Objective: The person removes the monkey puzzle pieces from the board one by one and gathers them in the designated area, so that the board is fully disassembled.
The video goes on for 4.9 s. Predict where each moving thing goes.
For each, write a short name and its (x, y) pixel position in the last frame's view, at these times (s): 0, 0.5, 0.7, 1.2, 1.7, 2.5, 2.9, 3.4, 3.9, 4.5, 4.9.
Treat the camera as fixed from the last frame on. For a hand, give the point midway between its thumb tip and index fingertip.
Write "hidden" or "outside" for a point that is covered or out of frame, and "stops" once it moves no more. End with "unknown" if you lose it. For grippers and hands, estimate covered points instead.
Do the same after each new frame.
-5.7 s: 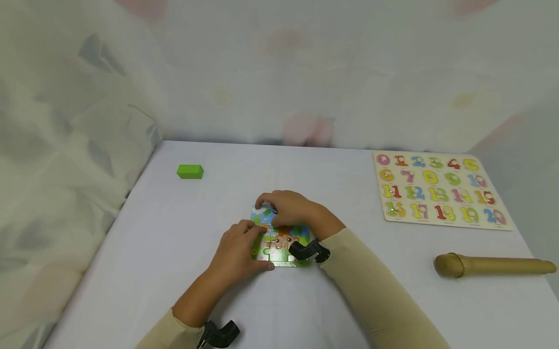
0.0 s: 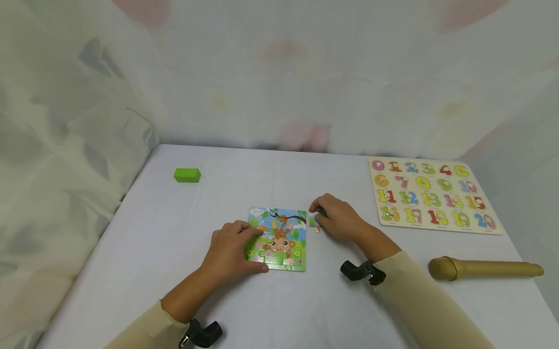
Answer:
right hand: (308, 215) (306, 214) (306, 214) (306, 214) (306, 214) (305, 206) (289, 205) (270, 210) (268, 220) (267, 221) (267, 216)

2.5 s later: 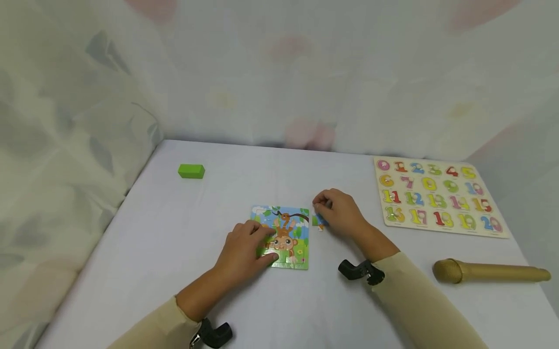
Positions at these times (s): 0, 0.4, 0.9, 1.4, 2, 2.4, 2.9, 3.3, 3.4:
right hand: (309, 205) (293, 204) (274, 208) (272, 218) (271, 219) (271, 214) (268, 212) (275, 207) (279, 208)

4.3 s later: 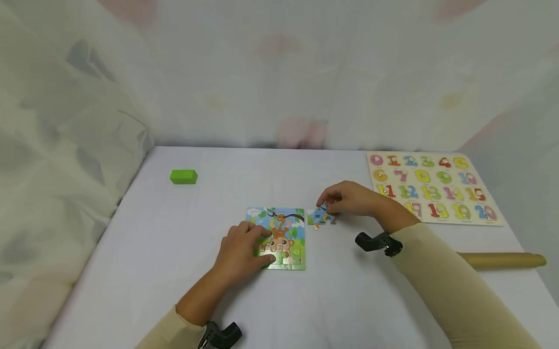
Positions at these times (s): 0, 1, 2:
jigsaw piece with monkey tail on branch: (325, 213) (334, 215) (336, 216)
right hand: (317, 209) (327, 213) (333, 199)

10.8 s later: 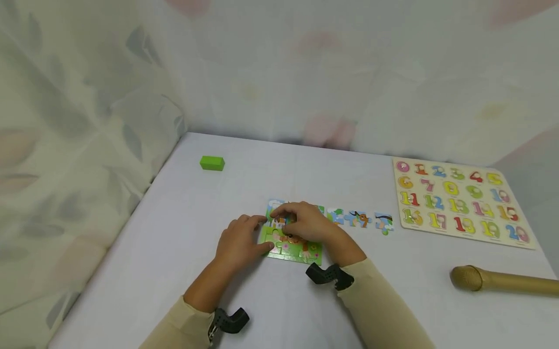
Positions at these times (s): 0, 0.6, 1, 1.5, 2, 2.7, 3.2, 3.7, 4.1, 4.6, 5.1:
jigsaw piece with house and grass: (276, 225) (276, 225) (276, 224) (291, 223) (311, 224) (337, 231) (335, 236) stops
right hand: (270, 223) (270, 221) (271, 219) (286, 216) (306, 218) (333, 226) (331, 231) stops

